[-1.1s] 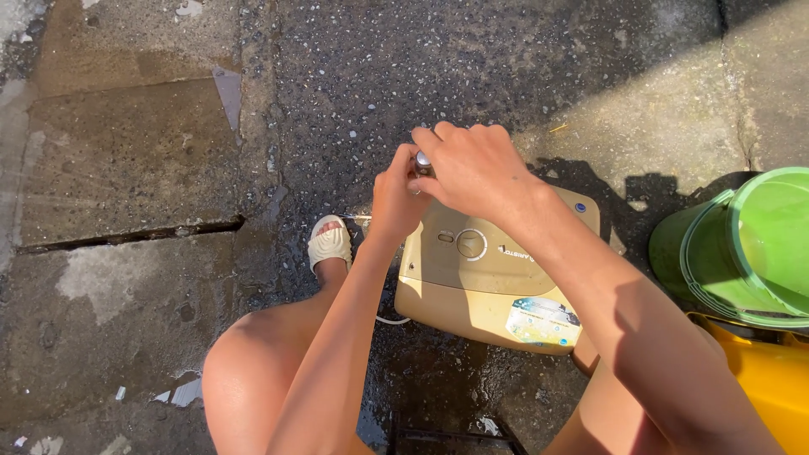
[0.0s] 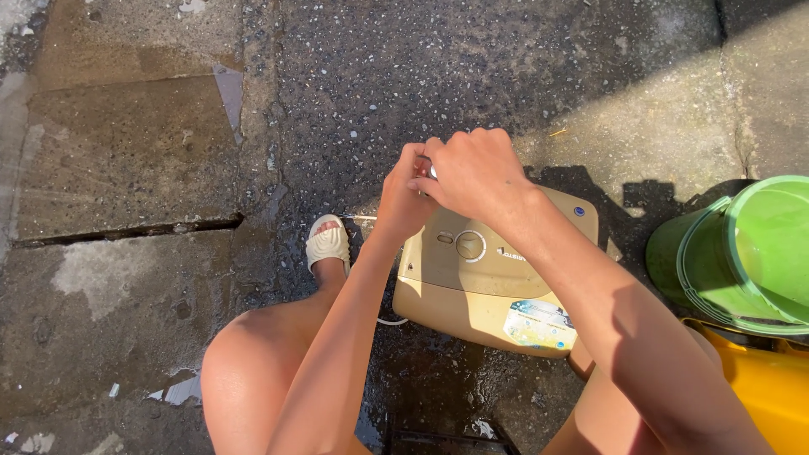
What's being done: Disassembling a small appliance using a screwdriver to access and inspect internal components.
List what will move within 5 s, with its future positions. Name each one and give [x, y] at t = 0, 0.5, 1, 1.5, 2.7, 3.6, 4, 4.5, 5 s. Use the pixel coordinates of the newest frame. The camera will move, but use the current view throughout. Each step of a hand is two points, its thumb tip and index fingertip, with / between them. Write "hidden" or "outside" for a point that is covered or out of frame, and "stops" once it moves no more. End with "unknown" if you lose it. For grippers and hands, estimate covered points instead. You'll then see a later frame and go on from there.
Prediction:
orange and black screwdriver: [426, 173] [423, 172] [423, 179] [426, 179] [423, 177] [415, 178] [422, 179] [348, 167] [287, 161]
left hand: [440, 189]/[432, 157] [437, 188]/[425, 156] [434, 190]/[425, 156] [432, 192]/[425, 156] [441, 192]/[428, 152] [428, 199]/[420, 163] [429, 188]/[425, 175] [363, 171]/[357, 162] [296, 162]/[303, 150]
right hand: [425, 187]/[431, 154] [428, 183]/[438, 157] [425, 189]/[438, 158] [431, 190]/[436, 156] [428, 182]/[434, 157] [419, 174]/[440, 163] [443, 195]/[465, 167] [511, 258]/[504, 256] [438, 274]/[439, 268]

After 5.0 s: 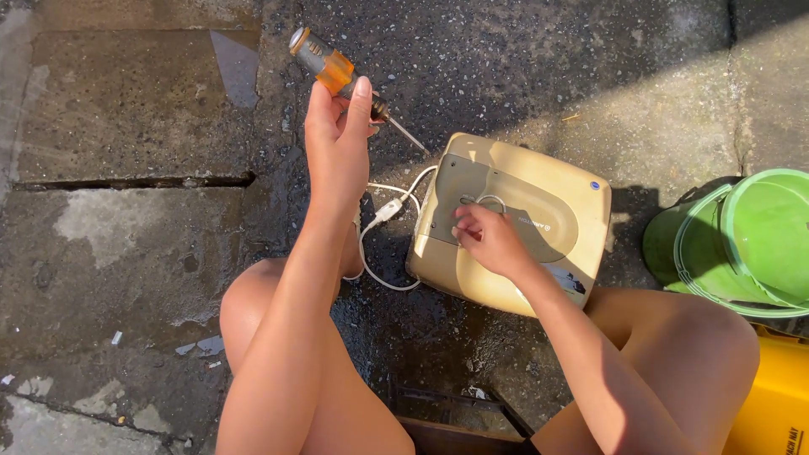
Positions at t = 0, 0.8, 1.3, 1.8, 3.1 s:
orange and black screwdriver: [353, 87] [348, 115] [468, 127] [494, 190] [517, 199]
small silver wrench: hidden hidden hidden [623, 434] [570, 223]
left hand: [364, 86]/[365, 80] [355, 110]/[355, 103] [483, 141]/[467, 126] [495, 202]/[498, 186] [510, 202]/[514, 171]
right hand: [459, 231]/[459, 226] [441, 224]/[439, 219] [495, 259]/[490, 243] [639, 434]/[638, 428] [602, 219]/[604, 207]

